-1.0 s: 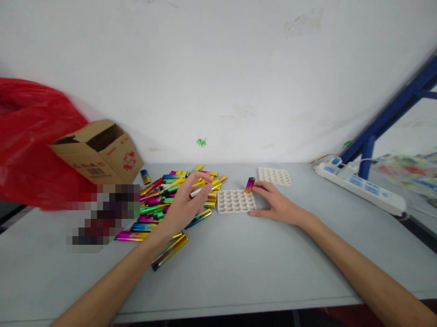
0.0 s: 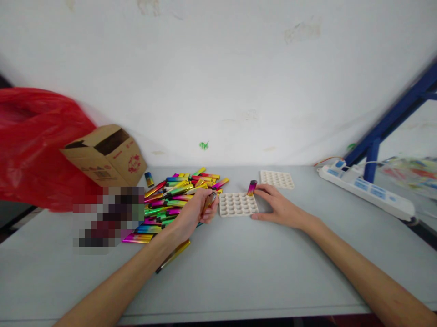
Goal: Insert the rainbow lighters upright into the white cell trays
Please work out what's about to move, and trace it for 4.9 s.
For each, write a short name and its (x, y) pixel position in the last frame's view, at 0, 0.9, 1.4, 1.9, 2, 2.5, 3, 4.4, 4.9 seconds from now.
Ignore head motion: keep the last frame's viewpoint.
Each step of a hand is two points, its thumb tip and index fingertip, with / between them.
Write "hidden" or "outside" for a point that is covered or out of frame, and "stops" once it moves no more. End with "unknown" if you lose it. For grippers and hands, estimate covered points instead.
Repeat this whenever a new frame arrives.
bronze and gold lighter: (210, 201) (226, 191) (252, 190) stops
bronze and gold lighter: hidden hidden hidden hidden hidden hidden (195, 190) (210, 195) (215, 203)
left hand: (215, 192)/(212, 208) (234, 192)/(230, 196) (253, 193)/(255, 189) (255, 192)/(256, 187) (255, 193)/(255, 187) (220, 189)/(219, 189) (203, 188)/(200, 188) (218, 185)/(215, 193) (222, 189)/(218, 208)

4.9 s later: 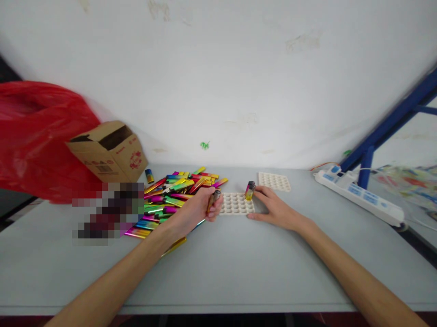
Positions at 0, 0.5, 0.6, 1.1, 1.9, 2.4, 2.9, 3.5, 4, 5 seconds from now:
bronze and gold lighter: (213, 201) (215, 201) (215, 202) (217, 202) (253, 195) (252, 194) stops
red and gold lighter: hidden hidden hidden hidden hidden hidden hidden (194, 191) (195, 185) (209, 186)
left hand: (220, 188)/(216, 206) (220, 189)/(219, 208) (220, 190)/(217, 208) (223, 190)/(223, 198) (249, 195)/(251, 192) (254, 196)/(251, 199) (219, 192)/(216, 195) (201, 196)/(200, 193) (206, 189)/(204, 189) (220, 182)/(209, 197)

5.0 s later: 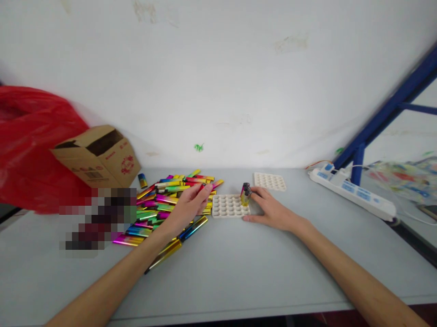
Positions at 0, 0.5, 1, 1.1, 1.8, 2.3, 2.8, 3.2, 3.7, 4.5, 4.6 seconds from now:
red and gold lighter: (203, 189) (198, 189) (213, 199) (217, 202) (245, 204) stops
blue and gold lighter: hidden hidden hidden hidden hidden hidden hidden hidden (188, 191) (195, 192) (202, 190)
left hand: (214, 186)/(204, 201) (208, 186)/(198, 200) (220, 198)/(216, 202) (222, 199)/(218, 202) (243, 207)/(244, 202) (243, 206)/(242, 208) (226, 202)/(230, 199) (193, 195)/(195, 196) (193, 191)/(194, 194) (204, 179)/(204, 186) (210, 185)/(206, 195)

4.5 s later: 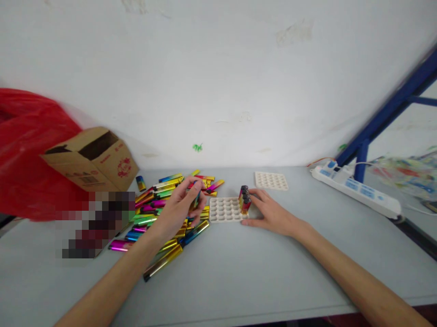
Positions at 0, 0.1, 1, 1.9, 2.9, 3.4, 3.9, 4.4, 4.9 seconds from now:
blue and gold lighter: (195, 194) (203, 192) (204, 200) (242, 210) (244, 211) stops
red and gold lighter: hidden hidden hidden hidden hidden hidden (186, 206) (181, 193) (208, 192)
left hand: (204, 182)/(205, 189) (211, 187)/(208, 197) (217, 197)/(211, 207) (241, 211)/(245, 207) (245, 218)/(252, 206) (201, 193)/(205, 191) (190, 210)/(196, 207) (196, 193)/(188, 192) (210, 196)/(209, 185)

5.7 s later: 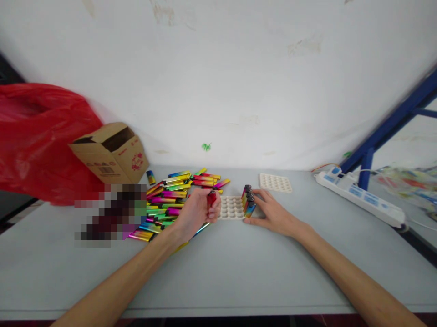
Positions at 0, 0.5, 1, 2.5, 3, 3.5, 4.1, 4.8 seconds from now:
red and gold lighter: (211, 201) (211, 200) (222, 190) (240, 192) stops
red and gold lighter: hidden hidden hidden hidden (199, 195) (203, 186) (212, 199) (212, 197)
left hand: (213, 192)/(213, 206) (215, 193)/(215, 205) (229, 197)/(229, 193) (205, 193)/(204, 192) (197, 200)/(201, 199) (207, 182)/(207, 174) (219, 186)/(215, 206) (217, 184)/(218, 201)

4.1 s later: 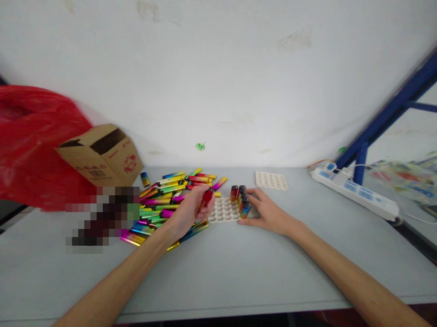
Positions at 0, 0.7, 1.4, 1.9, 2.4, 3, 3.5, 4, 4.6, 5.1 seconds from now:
red and gold lighter: (206, 199) (206, 197) (232, 199) stops
blue and gold lighter: (195, 232) (195, 232) (195, 232) (195, 232) (195, 232) (199, 227) (207, 183) (206, 194) (205, 198) (208, 198)
left hand: (213, 186)/(208, 206) (211, 184)/(212, 201) (233, 202)/(236, 197) (232, 201)/(236, 191) (214, 205)/(208, 206) (202, 233)/(200, 228) (209, 186)/(201, 186) (216, 197)/(211, 191) (208, 185)/(210, 201) (211, 184)/(216, 196)

